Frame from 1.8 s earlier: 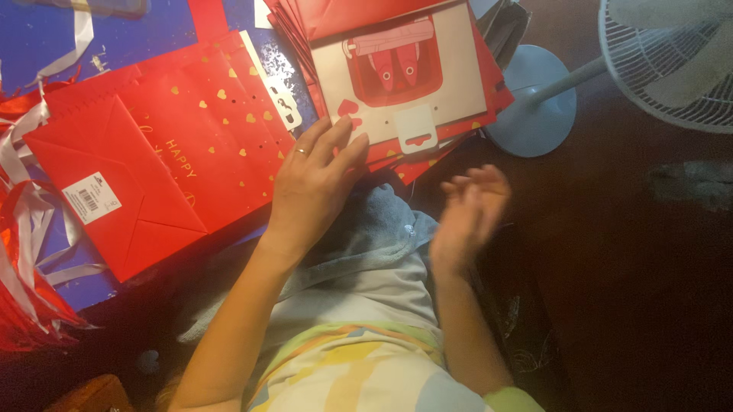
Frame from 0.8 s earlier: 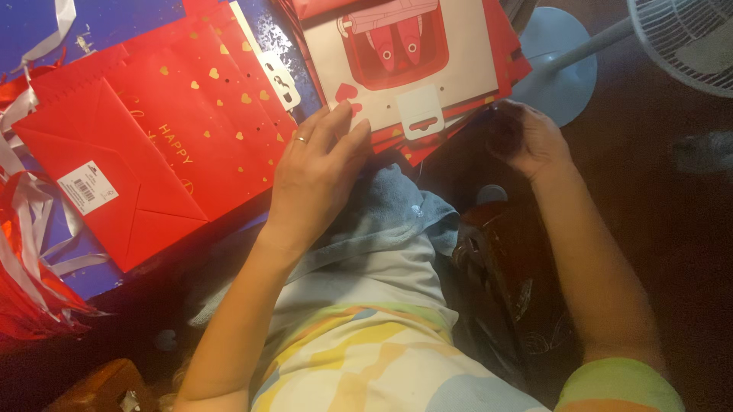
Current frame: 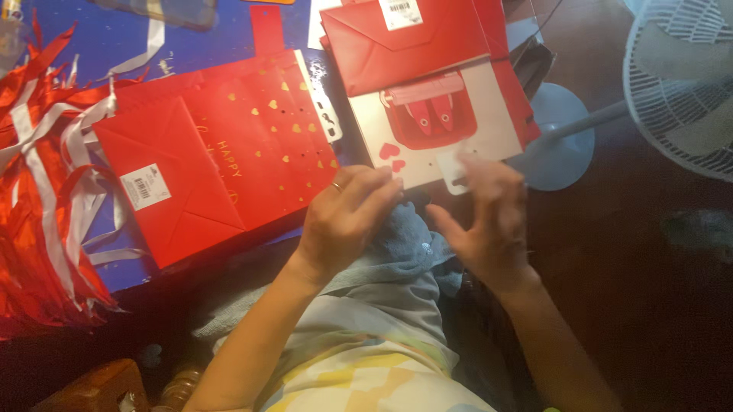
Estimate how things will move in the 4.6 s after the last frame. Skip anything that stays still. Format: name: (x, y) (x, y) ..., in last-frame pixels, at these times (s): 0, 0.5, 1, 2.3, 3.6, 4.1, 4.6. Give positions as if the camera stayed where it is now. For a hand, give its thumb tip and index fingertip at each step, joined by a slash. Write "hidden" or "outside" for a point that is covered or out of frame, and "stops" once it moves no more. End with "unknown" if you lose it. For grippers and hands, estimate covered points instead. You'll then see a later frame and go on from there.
red and cream gift bag: (421, 80) (320, 181) (186, 187) (211, 176) (203, 178) stops
left hand: (388, 201)/(396, 182) (243, 195)/(248, 136) (182, 199)/(88, 166) (326, 309)/(329, 272) (279, 250)/(246, 206) (276, 250)/(251, 215) (272, 250)/(247, 219)
right hand: (441, 207)/(472, 165) (463, 199)/(445, 196) (356, 194)/(333, 164) (272, 146)/(265, 148) (259, 178)/(246, 180) (258, 182)/(249, 179) (257, 183)/(254, 176)

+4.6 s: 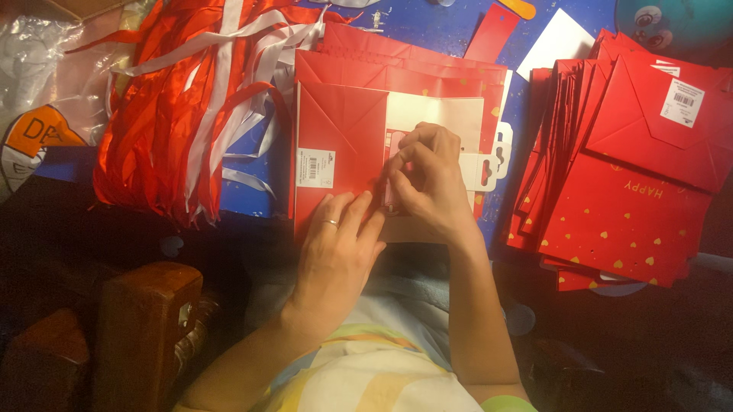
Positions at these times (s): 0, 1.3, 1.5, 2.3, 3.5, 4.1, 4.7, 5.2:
red and cream gift bag: (387, 167) (386, 165) (385, 165) (384, 167) (390, 120) (387, 132) stops
bundle of red and white ribbons: (191, 109) (191, 109) (191, 109) (191, 109) (185, 84) (190, 76) (146, 108) (152, 103)
left hand: (380, 246)/(378, 209) (381, 243)/(379, 208) (382, 243)/(380, 207) (371, 234)/(379, 205) (221, 170)/(199, 148) (171, 158)/(172, 145) (149, 177)/(147, 157) (160, 186)/(156, 164)
right hand: (396, 175)/(398, 168) (385, 175)/(393, 159) (385, 163)/(399, 147) (385, 168)/(392, 153) (385, 206)/(387, 165) (355, 235)/(352, 231) (222, 209)/(211, 210) (226, 206)/(207, 209)

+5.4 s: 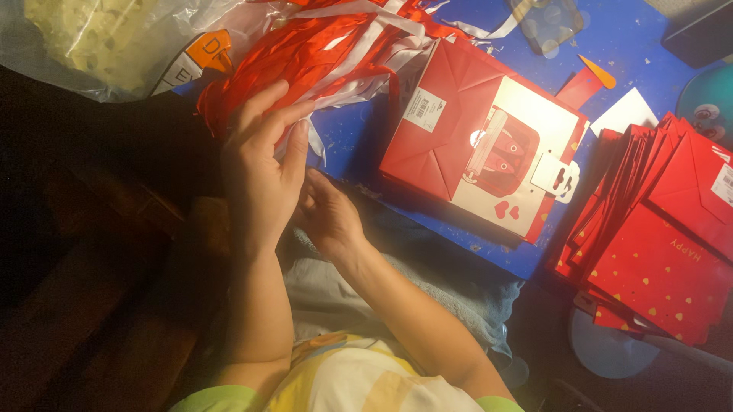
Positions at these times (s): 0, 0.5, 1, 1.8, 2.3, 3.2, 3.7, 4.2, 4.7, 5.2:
red gift bag with gold hearts: (684, 235) (684, 235) (684, 235) (732, 236) (476, 163) (485, 156) (478, 154) stops
left hand: (303, 122)/(309, 103) (295, 128)/(299, 111) (462, 200)/(475, 187) (471, 223)/(480, 202) (425, 179)/(430, 172) (438, 196)/(452, 189) (440, 210)/(455, 186) (441, 217)/(455, 192) (442, 223)/(451, 203) (445, 222)/(449, 202)
right hand: (313, 168)/(296, 166) (315, 179)/(308, 179) (544, 265)/(596, 255) (685, 301)/outside (548, 236)/(564, 196) (509, 175)/(502, 171) (502, 174)/(487, 171) (496, 174)/(481, 172) stops

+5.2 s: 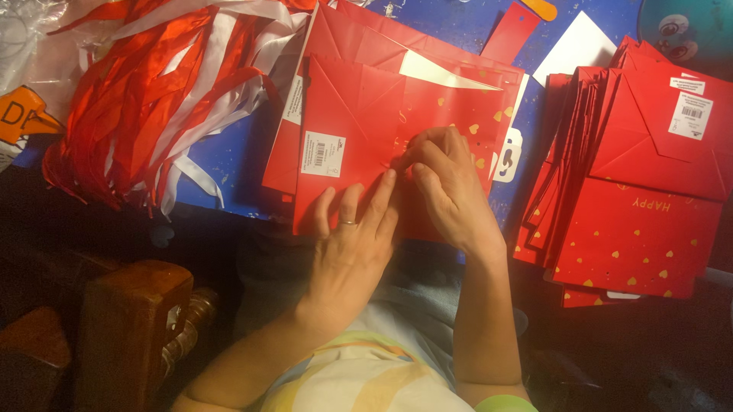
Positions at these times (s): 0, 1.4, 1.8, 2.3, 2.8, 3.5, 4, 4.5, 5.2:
red gift bag with gold hearts: (396, 152) (400, 154) (399, 152) (394, 161) (399, 128) stops
left hand: (384, 230)/(383, 207) (387, 219)/(388, 199) (394, 224)/(399, 179) (392, 250)/(400, 199) (380, 214)/(390, 175) (332, 238)/(340, 228) (372, 309)/(388, 304) (363, 311)/(377, 305) (368, 291)/(385, 294)
right hand: (419, 169)/(406, 166) (432, 171)/(413, 160) (437, 170)/(421, 155) (431, 166)/(421, 151) (517, 231)/(516, 214) (390, 241)/(385, 241) (196, 204)/(204, 217) (195, 207)/(199, 212) (479, 263)/(516, 248)

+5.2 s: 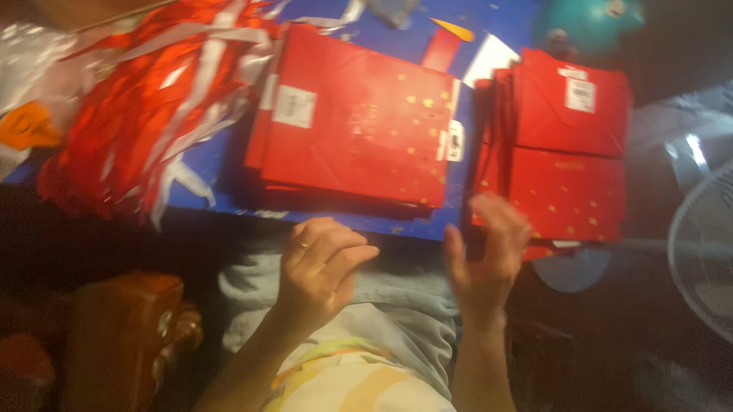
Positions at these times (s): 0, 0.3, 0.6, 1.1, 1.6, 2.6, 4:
red gift bag with gold hearts: (569, 150) (569, 150) (573, 152) (380, 137) (379, 142) (369, 149) (371, 148)
left hand: (354, 258)/(369, 252) (363, 254)/(379, 248) (373, 253)/(390, 246) (361, 253)/(374, 246) (383, 219)/(387, 181) (353, 219)/(361, 198) (355, 218)/(365, 194)
right hand: (446, 226)/(472, 203) (492, 199)/(554, 164) (535, 211)/(578, 173) (445, 197)/(448, 158) (430, 192)/(426, 166) (388, 163)/(376, 160) (385, 163)/(375, 155)

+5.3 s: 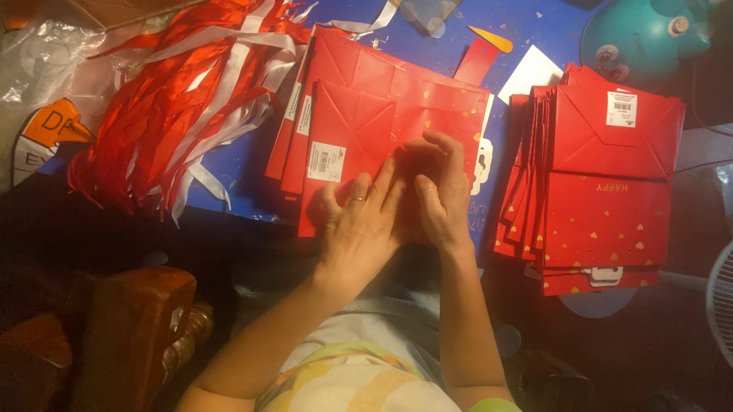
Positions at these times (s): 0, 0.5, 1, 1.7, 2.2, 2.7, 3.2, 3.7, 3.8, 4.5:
red gift bag with gold hearts: (392, 162) (390, 159) (387, 138) stops
red gift bag with gold hearts: (612, 174) (612, 174) (612, 174) (612, 174) (612, 174) (612, 174) (612, 174) (612, 174) (612, 174) (577, 181)
bundle of red and white ribbons: (181, 112) (181, 112) (181, 112) (174, 93) (153, 98) (139, 99) (142, 104) (182, 101) stops
left hand: (399, 231)/(397, 177) (376, 233)/(394, 202) (369, 211)/(378, 182) (194, 150)/(178, 127) (106, 150)/(106, 133) (101, 168)/(102, 154) (91, 184)/(91, 169) (376, 207)/(376, 187) (402, 218)/(402, 190) (396, 224)/(396, 185)
right hand: (422, 178)/(429, 135) (428, 179)/(437, 143) (413, 237)/(403, 222) (251, 270)/(244, 263) (190, 213)/(189, 220) (181, 201)/(164, 205) (226, 241)/(216, 244) (498, 245)/(536, 223) (522, 236)/(589, 211) (529, 257)/(575, 215)

